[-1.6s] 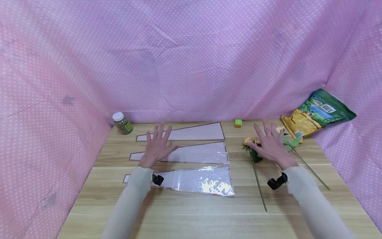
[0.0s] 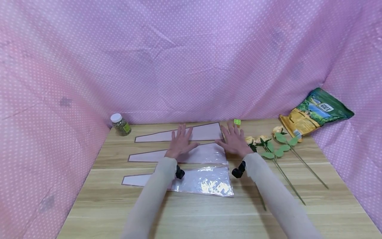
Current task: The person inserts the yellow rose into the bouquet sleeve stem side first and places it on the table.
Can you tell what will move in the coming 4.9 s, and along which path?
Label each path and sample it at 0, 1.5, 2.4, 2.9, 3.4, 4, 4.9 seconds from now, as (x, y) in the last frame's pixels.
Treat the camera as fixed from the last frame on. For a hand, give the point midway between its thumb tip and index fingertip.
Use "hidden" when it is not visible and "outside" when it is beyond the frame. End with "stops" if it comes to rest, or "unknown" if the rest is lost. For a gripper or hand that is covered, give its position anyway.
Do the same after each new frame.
right hand: (218, 133) (211, 139) (222, 125) (226, 124) (224, 124) (218, 125) (214, 126)

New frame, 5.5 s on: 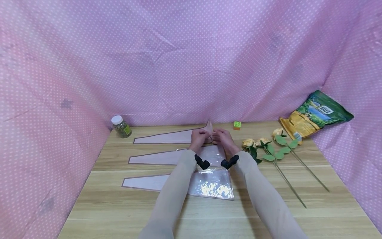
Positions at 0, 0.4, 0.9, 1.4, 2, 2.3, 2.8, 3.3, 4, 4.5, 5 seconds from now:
right hand: (213, 131) (213, 131) (213, 131) (212, 133) (217, 135) (218, 137) (219, 138) (218, 136) (218, 137) (218, 134) (231, 125)

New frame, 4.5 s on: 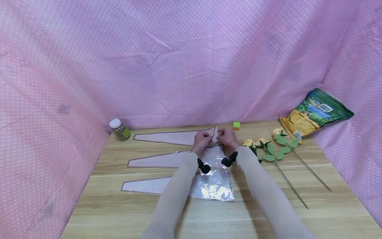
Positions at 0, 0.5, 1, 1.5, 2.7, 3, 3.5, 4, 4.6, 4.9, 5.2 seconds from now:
yellow rose with stem: (254, 157) (254, 157) (254, 157) (254, 157) (254, 157) (260, 179) (261, 178) (262, 172) (270, 163) (271, 162) (273, 158)
right hand: (217, 135) (229, 126) (253, 136) (257, 161) (258, 180) (255, 177) (256, 174) (257, 164) (262, 156) (264, 154) (265, 153)

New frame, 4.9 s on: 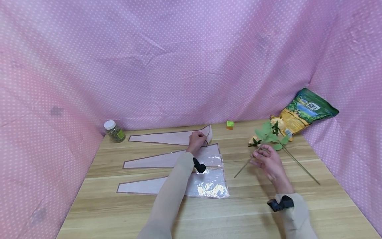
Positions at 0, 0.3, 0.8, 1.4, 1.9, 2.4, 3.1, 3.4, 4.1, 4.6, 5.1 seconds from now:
yellow rose with stem: (258, 149) (261, 147) (262, 145) (260, 136) (256, 129) (250, 125) (240, 122) (236, 124) (227, 128) stops
right hand: (257, 151) (258, 150) (258, 147) (255, 136) (252, 129) (246, 125) (234, 124) (231, 125) (223, 128) (225, 127) (232, 125)

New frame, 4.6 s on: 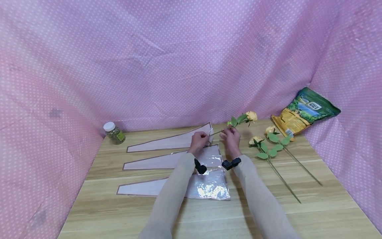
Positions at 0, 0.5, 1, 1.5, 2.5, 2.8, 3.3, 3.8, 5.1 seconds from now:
yellow rose with stem: (227, 129) (229, 129) (228, 129) (223, 130) (219, 131) (219, 132) (219, 133) (216, 134) (215, 134)
left hand: (207, 139) (207, 139) (208, 138) (211, 138) (213, 137) stops
right hand: (225, 128) (233, 126) (232, 128) (227, 129) (225, 130) (230, 129) (230, 131) (226, 131) (229, 131)

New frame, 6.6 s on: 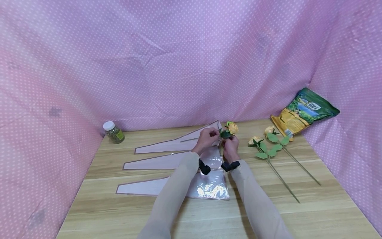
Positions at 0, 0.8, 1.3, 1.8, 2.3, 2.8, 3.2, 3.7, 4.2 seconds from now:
left hand: (218, 136) (206, 131) (207, 137) (206, 137) (204, 137) (205, 137) (205, 138) stops
right hand: (223, 135) (224, 132) (224, 131) (226, 131) (232, 130) (232, 130) (229, 128) stops

